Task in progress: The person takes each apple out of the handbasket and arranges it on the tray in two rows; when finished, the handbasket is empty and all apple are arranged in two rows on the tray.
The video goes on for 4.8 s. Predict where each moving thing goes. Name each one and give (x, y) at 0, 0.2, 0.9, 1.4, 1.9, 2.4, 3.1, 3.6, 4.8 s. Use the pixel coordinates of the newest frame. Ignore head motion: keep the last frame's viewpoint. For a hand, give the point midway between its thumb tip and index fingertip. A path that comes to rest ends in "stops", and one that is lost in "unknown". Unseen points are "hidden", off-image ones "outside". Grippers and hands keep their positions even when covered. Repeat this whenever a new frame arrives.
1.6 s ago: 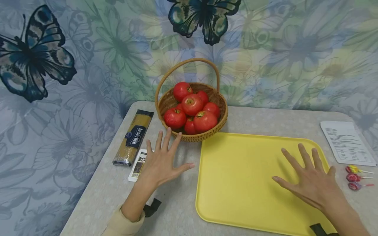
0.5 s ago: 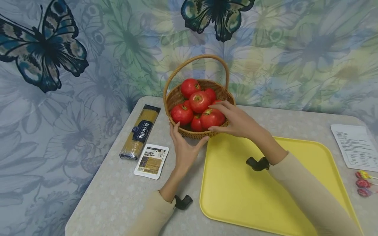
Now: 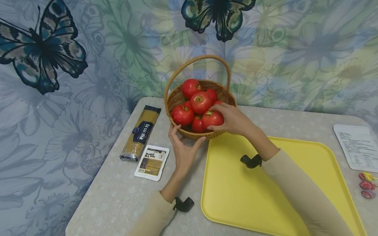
red apple: (213, 121) (214, 116) (236, 144) (231, 148) stops
red apple: (200, 102) (200, 102) (200, 102) (200, 102) (200, 102) (201, 102) (204, 100) (247, 120) (258, 153)
right hand: (204, 119) (206, 116) (230, 145) (224, 150) (217, 123) (195, 104) (199, 101) (243, 124) (233, 133)

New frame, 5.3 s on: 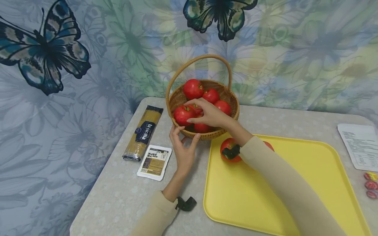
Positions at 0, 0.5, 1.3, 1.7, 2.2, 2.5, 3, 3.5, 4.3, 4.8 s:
red apple: (184, 115) (184, 116) (222, 108) (284, 136) (292, 156) (291, 156) (288, 160) stops
right hand: (182, 113) (177, 115) (216, 111) (277, 141) (284, 161) (283, 162) (233, 130) (192, 97) (188, 85) (189, 86)

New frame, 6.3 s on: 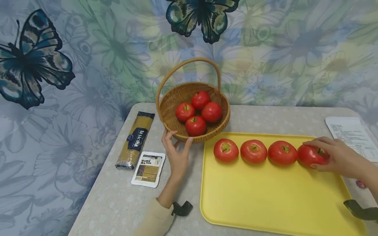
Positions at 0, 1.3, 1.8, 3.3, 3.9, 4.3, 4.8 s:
red apple: (196, 126) (194, 126) (193, 126) (228, 181) (226, 180) stops
red apple: (211, 112) (211, 112) (211, 112) (211, 112) (211, 112) (211, 112) (202, 121)
right hand: (303, 157) (186, 123) (184, 129) (219, 188) (216, 189) (209, 148) (192, 120)

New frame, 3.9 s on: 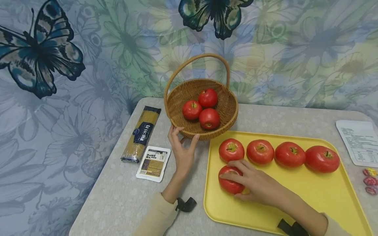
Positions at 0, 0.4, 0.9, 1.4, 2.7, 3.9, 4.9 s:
red apple: (209, 119) (209, 119) (208, 118) (207, 119) (261, 176) (266, 179) (265, 179)
right hand: (222, 187) (217, 146) (200, 117) (200, 119) (254, 185) (258, 190) (203, 104)

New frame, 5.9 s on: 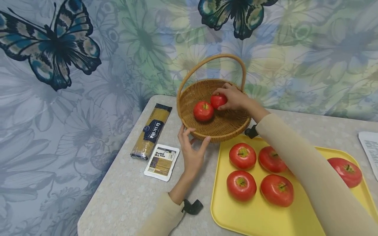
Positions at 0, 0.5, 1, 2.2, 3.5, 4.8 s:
red apple: (219, 101) (249, 107) (323, 176) (318, 200) stops
red apple: (203, 111) (203, 111) (203, 111) (203, 111) (204, 110) (240, 107)
right hand: (211, 102) (241, 111) (311, 178) (288, 166) (197, 110) (234, 109)

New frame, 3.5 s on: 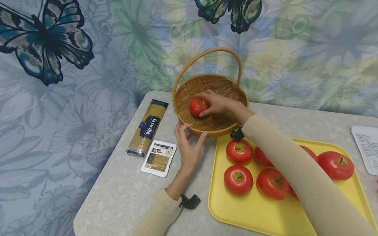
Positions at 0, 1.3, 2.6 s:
red apple: (200, 106) (236, 101) (346, 195)
right hand: (193, 106) (230, 104) (336, 196)

